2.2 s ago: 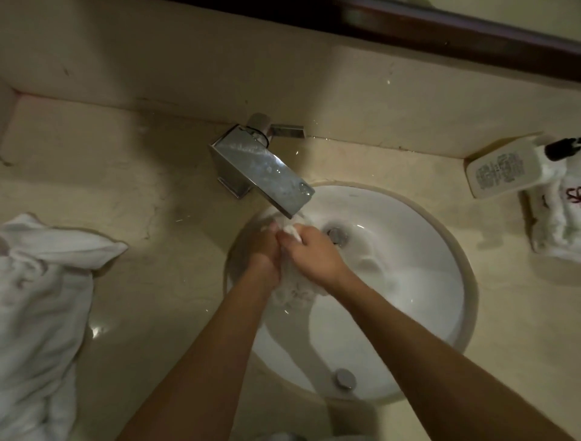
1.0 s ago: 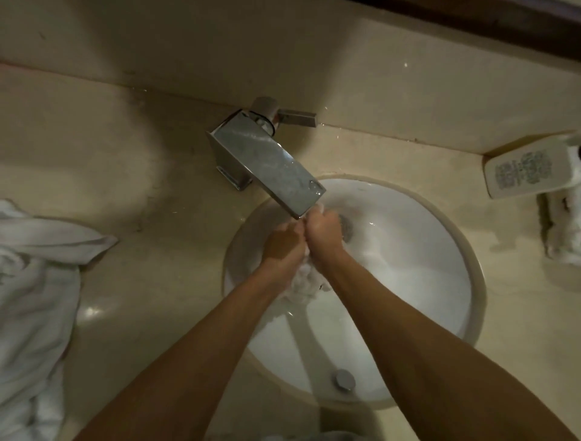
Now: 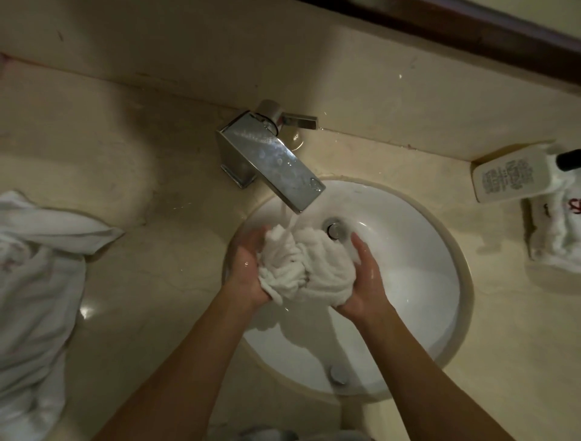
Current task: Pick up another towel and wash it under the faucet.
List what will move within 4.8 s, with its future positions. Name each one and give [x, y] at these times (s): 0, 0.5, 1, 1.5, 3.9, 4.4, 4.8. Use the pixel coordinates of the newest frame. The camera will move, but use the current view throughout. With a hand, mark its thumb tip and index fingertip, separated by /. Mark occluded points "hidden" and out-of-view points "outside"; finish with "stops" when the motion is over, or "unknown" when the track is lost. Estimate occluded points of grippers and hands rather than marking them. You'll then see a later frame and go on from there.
wet white towel with embroidered logo: [305, 266] [298, 277] [291, 277] [285, 278] hidden [294, 278] [296, 262]
left hand: [279, 234]/[292, 244] [292, 230]/[307, 240] unknown
right hand: [337, 238]/[305, 245] [283, 210]/[287, 229] unknown

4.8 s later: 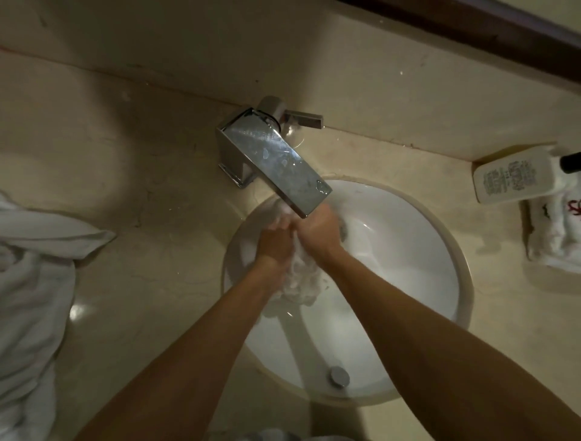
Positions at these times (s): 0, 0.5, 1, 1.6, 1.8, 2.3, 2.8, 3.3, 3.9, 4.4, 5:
wet white towel with embroidered logo: [297, 264] [299, 245] [317, 266] [311, 276] [320, 254] [341, 280] [447, 319] [397, 293] [321, 262] [273, 250] [320, 238]

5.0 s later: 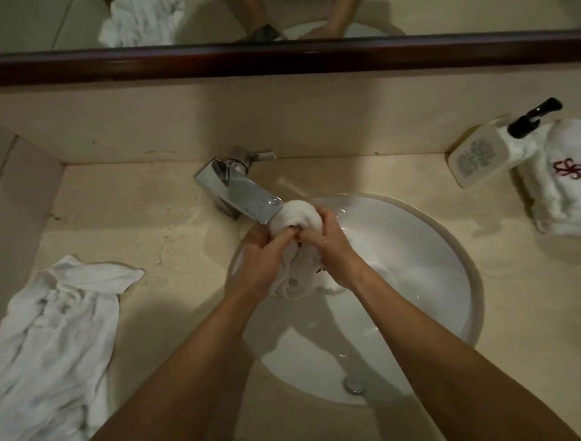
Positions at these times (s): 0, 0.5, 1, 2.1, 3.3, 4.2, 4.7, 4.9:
wet white towel with embroidered logo: [296, 246] [307, 235] [377, 290] [330, 271] [335, 295] [333, 284] [355, 301] [343, 295]
left hand: [294, 224]/[290, 211] [312, 223]/[312, 212] [348, 291]/[351, 223] [336, 236]/[346, 253] [309, 240]/[338, 253] [320, 237]/[319, 238] [335, 234]/[353, 247] [351, 239]/[352, 247]
right hand: [293, 237]/[304, 211] [281, 253]/[294, 237] [339, 281]/[331, 251] [340, 245]/[328, 254] [332, 275]/[316, 290] [322, 287]/[315, 283] [383, 279]/[319, 288] [337, 286]/[318, 297]

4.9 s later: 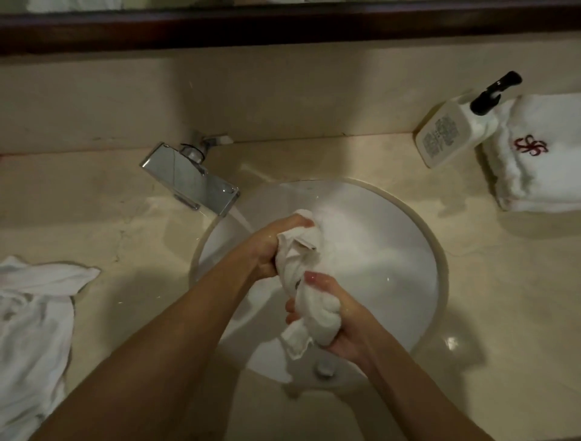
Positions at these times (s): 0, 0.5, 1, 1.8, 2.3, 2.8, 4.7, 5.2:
wet white towel with embroidered logo: [307, 284] [310, 265] [309, 258] [286, 271] [266, 287] [256, 270] [275, 255] [265, 276]
left hand: [316, 225]/[317, 233] [307, 217]/[305, 223] [294, 217]/[285, 231] [275, 236]/[282, 258] [263, 231]/[250, 228] [254, 219]/[252, 228] [254, 200]/[254, 209] [248, 250]/[261, 258]
right hand: [297, 276]/[282, 287] [291, 266]/[291, 282] [293, 270]/[300, 278] [326, 271]/[312, 258] [258, 250]/[271, 234] [245, 256]/[263, 204] [300, 249]/[288, 242] [269, 265]/[267, 263]

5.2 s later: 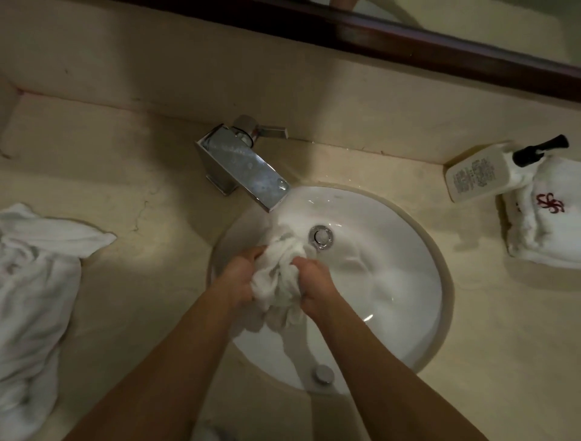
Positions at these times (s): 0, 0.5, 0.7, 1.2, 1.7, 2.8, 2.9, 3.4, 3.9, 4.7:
wet white towel with embroidered logo: [280, 275] [274, 282] [281, 281] [283, 283] [276, 287] [288, 255] [295, 240] [274, 278] [281, 282] [279, 275]
left hand: [268, 246]/[279, 255] [256, 217]/[268, 220] [270, 219]/[285, 222] [272, 220]/[284, 227] [264, 212]/[274, 215] [275, 223]/[282, 230] [270, 211]/[271, 218] [264, 213]/[278, 230] [265, 220]/[276, 227] [272, 217]/[284, 229]
right hand: [286, 264]/[283, 262] [246, 209]/[253, 209] [281, 207]/[284, 205] [277, 209]/[281, 212] [259, 215]/[264, 218] [317, 230]/[301, 227] [331, 210]/[310, 208] [270, 224]/[272, 247] [284, 214]/[276, 227] [285, 216]/[282, 231]

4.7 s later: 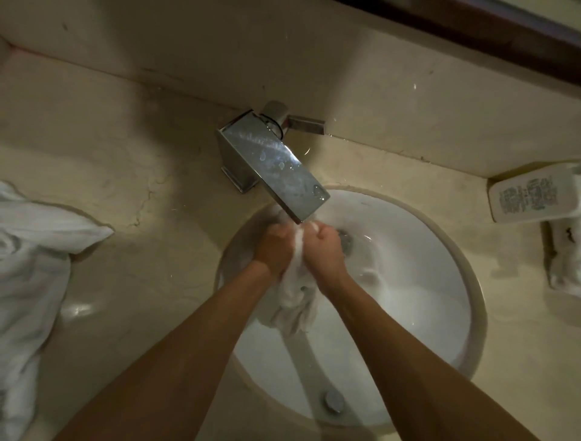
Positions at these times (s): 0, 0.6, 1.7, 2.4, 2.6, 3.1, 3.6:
wet white towel with embroidered logo: [293, 286] [305, 281] [298, 292] [295, 292] [299, 296] [288, 293] [309, 275]
left hand: [291, 220]/[302, 234] [266, 252]/[284, 256] [295, 228]/[301, 236] [289, 226]/[298, 230] [301, 224]/[307, 234] [250, 241]/[274, 234] [273, 243]/[282, 245]
right hand: [306, 220]/[301, 238] [324, 269]/[298, 283] [309, 214]/[302, 229] [307, 213]/[296, 221] [312, 210]/[300, 220] [278, 222]/[270, 234] [342, 287]/[322, 270]

